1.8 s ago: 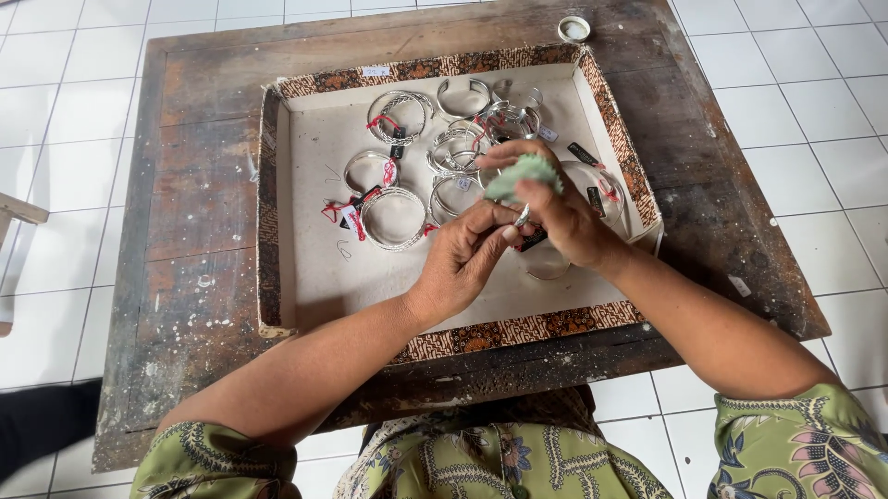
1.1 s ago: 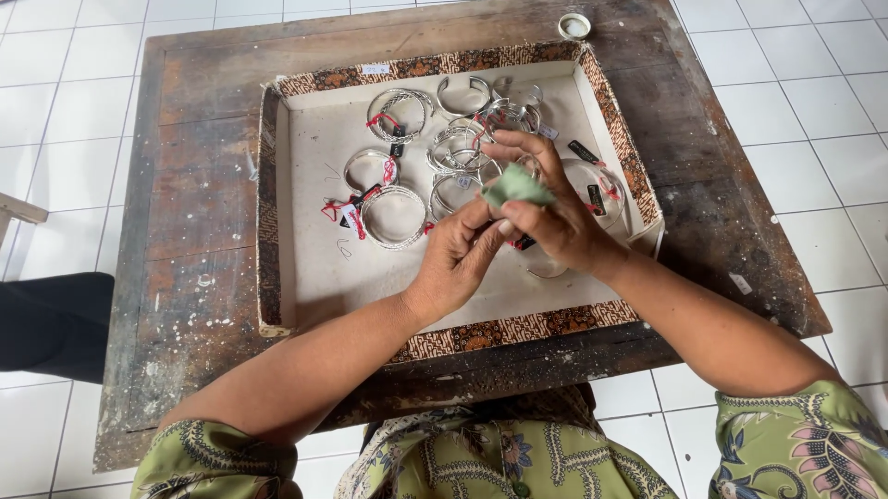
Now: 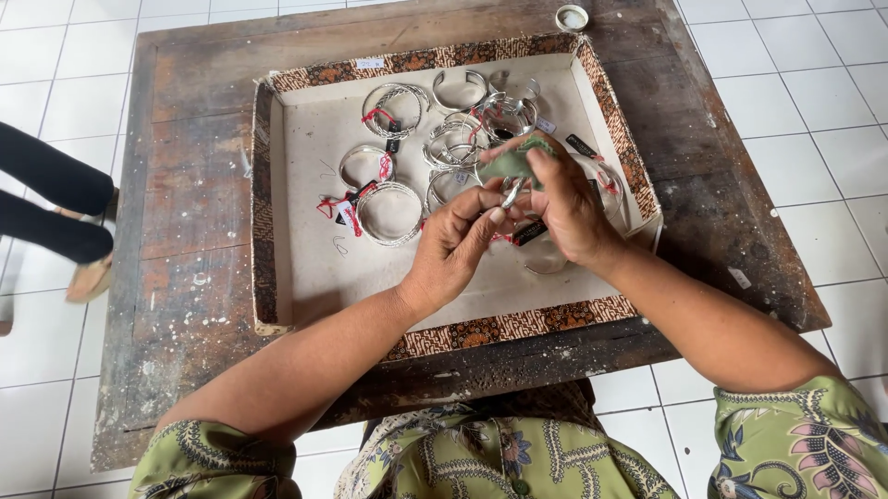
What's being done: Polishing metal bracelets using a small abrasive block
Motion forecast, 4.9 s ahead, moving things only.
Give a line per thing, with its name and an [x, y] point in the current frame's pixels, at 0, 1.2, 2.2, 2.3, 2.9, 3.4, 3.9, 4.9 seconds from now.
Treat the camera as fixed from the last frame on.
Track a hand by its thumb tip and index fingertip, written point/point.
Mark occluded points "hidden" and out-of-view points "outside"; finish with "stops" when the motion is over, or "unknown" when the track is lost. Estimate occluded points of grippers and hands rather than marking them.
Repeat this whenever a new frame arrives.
silver bangle with tag: [516, 190] [531, 200] [516, 199] [514, 195] [519, 196] [507, 194] [509, 184] [518, 201]
green abrasive polishing pad: [515, 161] [526, 166] [509, 185] [509, 173] [516, 164] [502, 192] [497, 190] [509, 175]
left hand: [504, 204]/[520, 208] [515, 221]/[526, 226] [508, 219]/[523, 231] [504, 215]/[519, 224] [510, 217]/[523, 227] [509, 210]/[520, 222] [511, 215]/[521, 222] [508, 217]/[521, 226]
right hand: [535, 155]/[496, 154] [532, 156]/[494, 140] [517, 175]/[476, 149] [531, 158]/[482, 149] [531, 153]/[491, 162] [504, 189]/[487, 143] [494, 192]/[494, 137] [512, 176]/[488, 149]

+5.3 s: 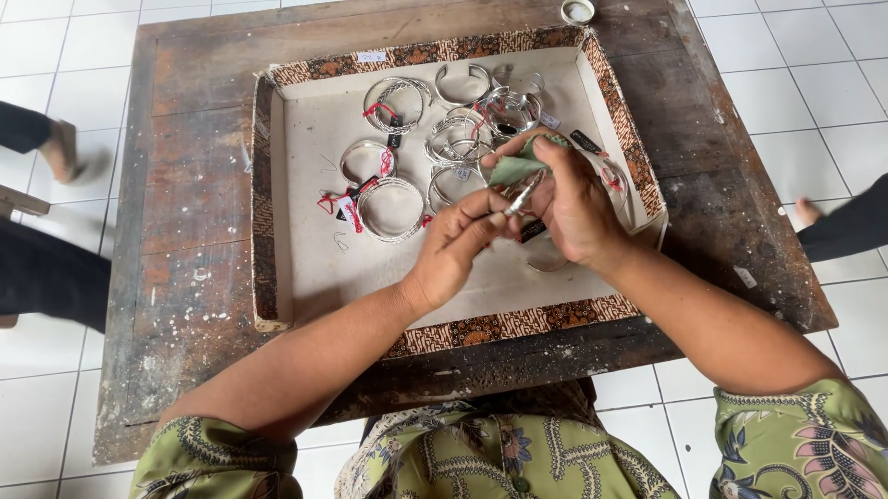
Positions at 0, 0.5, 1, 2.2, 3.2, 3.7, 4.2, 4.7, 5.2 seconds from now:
silver bangle with tag: [526, 191] [524, 192] [518, 195] [522, 197] [526, 206] [523, 206] [507, 172] [487, 193] [500, 185]
green abrasive polishing pad: [520, 164] [519, 163] [514, 171] [511, 164] [516, 175] [512, 177] [550, 133] [485, 166] [497, 174]
left hand: [505, 213]/[517, 224] [513, 209]/[525, 216] [511, 210]/[522, 223] [515, 215]/[530, 213] [523, 220]/[530, 219] [521, 221]/[529, 223] [491, 202]/[507, 209] [480, 196]/[498, 207] [493, 206]/[504, 222]
right hand: [540, 137]/[498, 151] [536, 140]/[500, 143] [520, 162]/[483, 147] [523, 151]/[490, 146] [516, 162]/[483, 155] [516, 171]/[476, 155] [543, 132]/[530, 112] [505, 188]/[461, 171] [513, 168]/[484, 159]

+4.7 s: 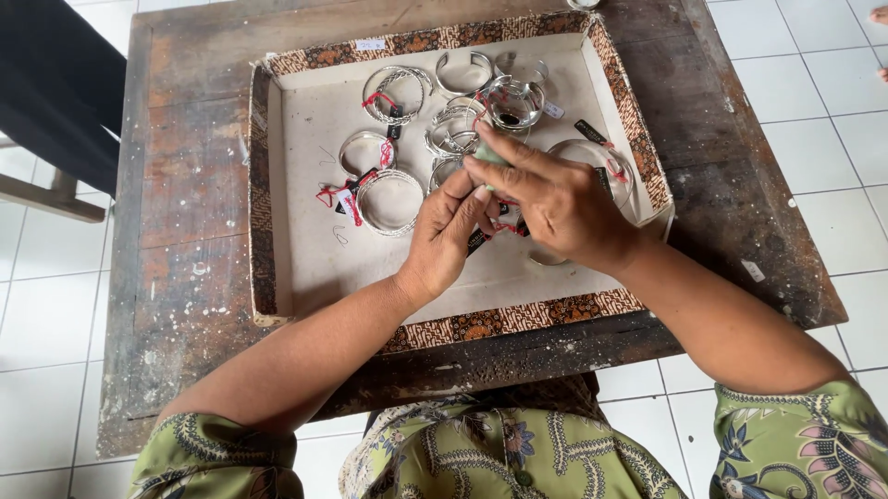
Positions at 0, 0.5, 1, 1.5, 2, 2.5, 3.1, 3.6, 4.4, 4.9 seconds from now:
silver bangle with tag: [490, 184] [504, 176] [511, 175] [519, 179] [514, 179] [532, 174] [530, 184] [508, 183] [511, 177] [526, 164]
green abrasive polishing pad: [488, 157] [500, 165] [499, 160] [499, 159] [508, 163] [522, 140] [495, 160] [501, 179] [513, 177] [523, 134]
left hand: [483, 187]/[501, 199] [496, 198]/[508, 215] [502, 199]/[516, 215] [532, 219]/[534, 226] [507, 198]/[518, 214] [524, 201]/[530, 217] [540, 233]/[538, 227] [508, 194]/[521, 214] [508, 194]/[524, 212] [518, 193]/[529, 206]
right hand: [509, 179]/[463, 162] [517, 159]/[487, 149] [515, 152]/[496, 135] [498, 158]/[487, 144] [519, 164]/[497, 143] [531, 149]/[516, 130] [492, 169]/[480, 164] [513, 182]/[493, 150] [511, 179]/[499, 143] [521, 136]/[512, 116]

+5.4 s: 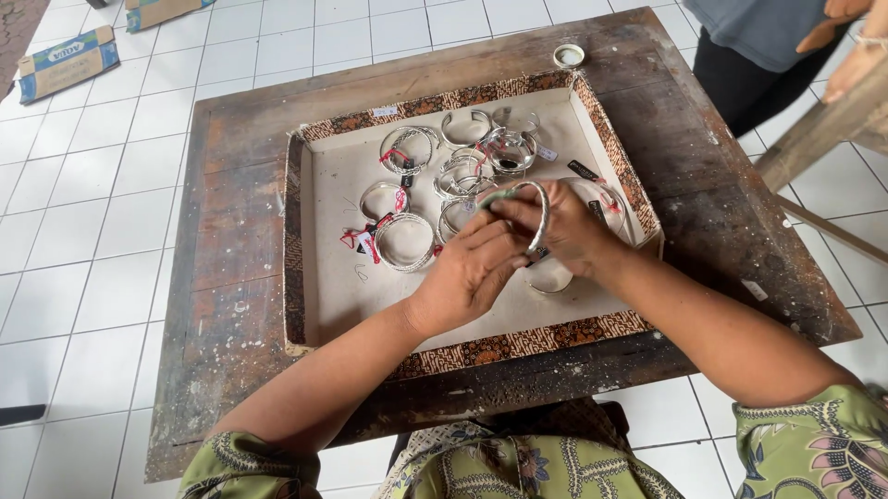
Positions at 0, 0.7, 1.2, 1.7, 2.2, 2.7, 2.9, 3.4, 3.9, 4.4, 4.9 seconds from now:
silver bangle with tag: [524, 216] [509, 209] [522, 203] [504, 209] [515, 198] [502, 211] [509, 207] [521, 204] [521, 198] [510, 195] [506, 216]
green abrasive polishing pad: [495, 198] [509, 190] [511, 188] [515, 181] [521, 173] [514, 192] [512, 200] [515, 183] [529, 170] [524, 174] [522, 174]
left hand: [533, 257]/[534, 255] [506, 225]/[524, 223] [512, 232]/[531, 238] [498, 223]/[516, 232] [501, 225]/[521, 237] [499, 224]/[515, 241] [498, 225]/[514, 241] [518, 239]/[529, 235] [503, 224]/[519, 236] [482, 212]/[508, 228] [502, 229]/[514, 257]
right hand: [498, 204]/[485, 201] [521, 196]/[506, 179] [507, 190]/[503, 185] [511, 206]/[486, 184] [522, 179]/[509, 167] [508, 216]/[494, 194] [522, 191]/[502, 176] [493, 189]/[501, 204] [535, 171]/[521, 153] [524, 176]/[514, 163] [509, 210]/[488, 197]

